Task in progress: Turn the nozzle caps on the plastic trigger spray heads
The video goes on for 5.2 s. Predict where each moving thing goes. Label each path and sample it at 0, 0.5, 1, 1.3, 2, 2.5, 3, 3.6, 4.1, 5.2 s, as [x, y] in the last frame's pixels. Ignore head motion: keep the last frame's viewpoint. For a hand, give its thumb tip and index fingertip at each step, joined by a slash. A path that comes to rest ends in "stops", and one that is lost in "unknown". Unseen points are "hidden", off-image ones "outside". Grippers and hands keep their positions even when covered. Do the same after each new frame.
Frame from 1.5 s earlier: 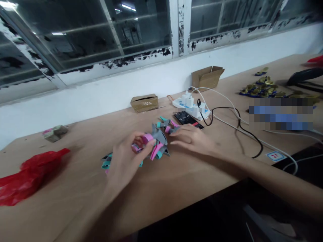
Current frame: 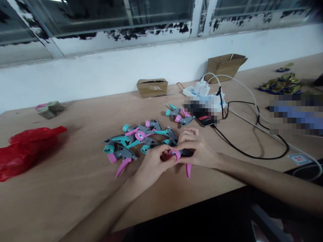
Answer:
pink and grey trigger spray head: [184, 157] [183, 157] [183, 157] [183, 160] [182, 162] [179, 162] [180, 158] [182, 153] [182, 155] [180, 157]
left hand: [179, 157]/[177, 158] [174, 158]/[175, 158] [179, 155]/[180, 157] [179, 156]/[179, 158] [176, 159]/[176, 166] [171, 158]/[166, 165] [166, 157]/[166, 164] [170, 152]/[171, 163] [169, 156]/[169, 155] [168, 159]/[167, 161]

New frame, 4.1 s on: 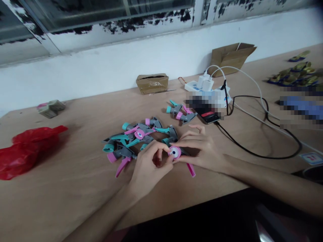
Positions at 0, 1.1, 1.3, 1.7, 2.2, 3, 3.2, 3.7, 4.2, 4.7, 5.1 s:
pink and grey trigger spray head: [182, 155] [180, 157] [181, 156] [181, 157] [182, 156] [181, 148] [179, 140] [152, 124] [157, 124] stops
teal and grey trigger spray head: [174, 108] [174, 108] [174, 108] [174, 108] [174, 108] [174, 108] [174, 108] [174, 108] [174, 109] [168, 112] [181, 154]
left hand: [169, 157]/[169, 155] [168, 159]/[167, 161] [169, 157]/[168, 159] [169, 158]/[168, 156] [170, 156]/[170, 156] [164, 155]/[169, 152] [159, 151]/[163, 148] [148, 145]/[158, 145] [157, 151]/[166, 153] [157, 149]/[159, 149] [179, 164]/[178, 153]
right hand: [175, 160]/[172, 147] [174, 158]/[168, 150] [175, 158]/[168, 148] [175, 158]/[169, 148] [174, 159]/[170, 150] [175, 153]/[172, 141] [174, 146]/[171, 135] [147, 124]/[148, 116] [170, 110]/[171, 105] [167, 122]/[163, 114] [185, 162]/[175, 153]

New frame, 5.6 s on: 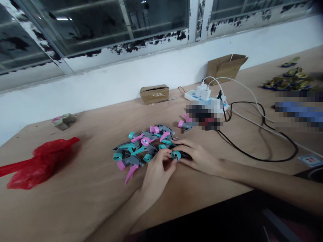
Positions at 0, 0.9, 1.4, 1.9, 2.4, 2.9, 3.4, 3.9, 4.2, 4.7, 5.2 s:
teal and grey trigger spray head: [178, 153] [180, 160] [181, 159] [182, 156] [182, 154] [179, 154] [180, 157] stops
left hand: [174, 161]/[173, 155] [176, 166]/[174, 162] [175, 168]/[175, 160] [174, 163]/[174, 157] [170, 159]/[171, 161] [172, 156]/[174, 160] [174, 160]/[173, 160] [175, 163]/[175, 161] [176, 163]/[176, 162] [177, 161]/[175, 160] [175, 163]/[175, 164]
right hand: [179, 159]/[172, 152] [177, 174]/[177, 162] [178, 166]/[178, 159] [180, 160]/[181, 156] [177, 159]/[181, 153] [179, 166]/[177, 152] [180, 169]/[176, 155] [180, 167]/[174, 156] [180, 169]/[174, 156] [180, 166]/[173, 154] [179, 169]/[172, 156]

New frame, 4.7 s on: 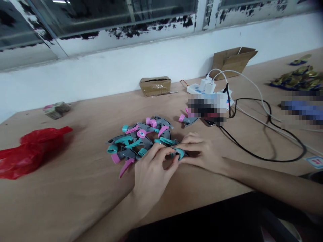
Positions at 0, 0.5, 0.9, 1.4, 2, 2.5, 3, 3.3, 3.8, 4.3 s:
teal and grey trigger spray head: [180, 152] [180, 153] [182, 152] [164, 123] stops
pink and grey trigger spray head: [188, 119] [188, 119] [188, 119] [188, 118] [188, 117] [185, 122] [191, 149] [187, 160] [191, 169] [188, 163]
left hand: [176, 157]/[174, 155] [174, 159]/[173, 160] [175, 158]/[176, 157] [163, 151]/[170, 159] [168, 153]/[174, 162] [171, 151]/[171, 157] [180, 154]/[182, 146] [184, 165]/[184, 154] [184, 175]/[186, 167] [177, 167]/[184, 160]
right hand: [179, 162]/[172, 149] [178, 166]/[171, 151] [176, 163]/[171, 151] [160, 134]/[157, 122] [181, 119]/[184, 112] [180, 129]/[177, 119] [189, 158]/[187, 148] [183, 169]/[183, 159] [184, 184]/[186, 170] [181, 170]/[184, 164]

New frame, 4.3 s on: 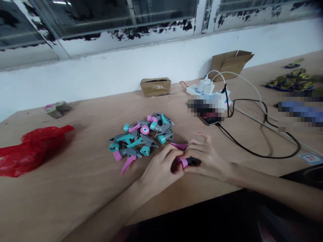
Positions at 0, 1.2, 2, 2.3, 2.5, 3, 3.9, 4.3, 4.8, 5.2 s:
pink and grey trigger spray head: [188, 159] [184, 147] [184, 151] [182, 152] [182, 152] [183, 151] stops
left hand: [178, 164]/[185, 157] [177, 154]/[182, 150] [179, 153]/[180, 155] [176, 152]/[177, 156] [174, 152]/[177, 156] [169, 148]/[172, 150] [179, 157]/[182, 158] [179, 156]/[183, 156] [177, 156]/[179, 153] [175, 159]/[178, 156]
right hand: [182, 166]/[185, 161] [179, 158]/[180, 148] [178, 162]/[181, 152] [178, 164]/[180, 152] [178, 165]/[180, 151] [180, 164]/[181, 151] [181, 167]/[183, 150] [181, 163]/[182, 149] [180, 164]/[181, 149] [177, 165]/[179, 151]

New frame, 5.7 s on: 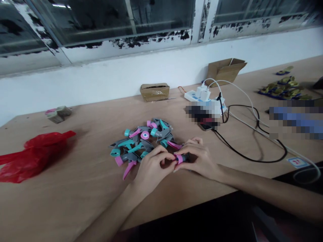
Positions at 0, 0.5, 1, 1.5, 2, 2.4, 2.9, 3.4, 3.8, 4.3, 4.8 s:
pink and grey trigger spray head: [183, 156] [184, 152] [178, 126] [180, 122] [180, 113] stops
pink and grey trigger spray head: [129, 161] [129, 161] [128, 162] [141, 155] [149, 136] [149, 136] [149, 148] [176, 166] [174, 154] [176, 156] [174, 156]
pile of teal and pink spray heads: [142, 141] [142, 141] [144, 141] [151, 135] [154, 122] [153, 121] [153, 119] [157, 121] stops
left hand: [174, 162]/[176, 162] [175, 161]/[179, 159] [127, 163]/[113, 143] [148, 147]/[140, 129] [152, 129]/[144, 116] [151, 143]/[145, 142] [145, 159]/[144, 159] [165, 153]/[164, 159] [162, 146]/[166, 146] [165, 156]/[168, 149] [167, 155]/[168, 151]
right hand: [175, 168]/[176, 156] [178, 162]/[177, 151] [172, 132]/[171, 126] [163, 150]/[158, 125] [165, 132]/[162, 113] [161, 142]/[155, 127] [159, 141]/[155, 134] [175, 176]/[171, 155] [170, 156]/[166, 148] [172, 157]/[168, 149] [172, 159]/[166, 138]

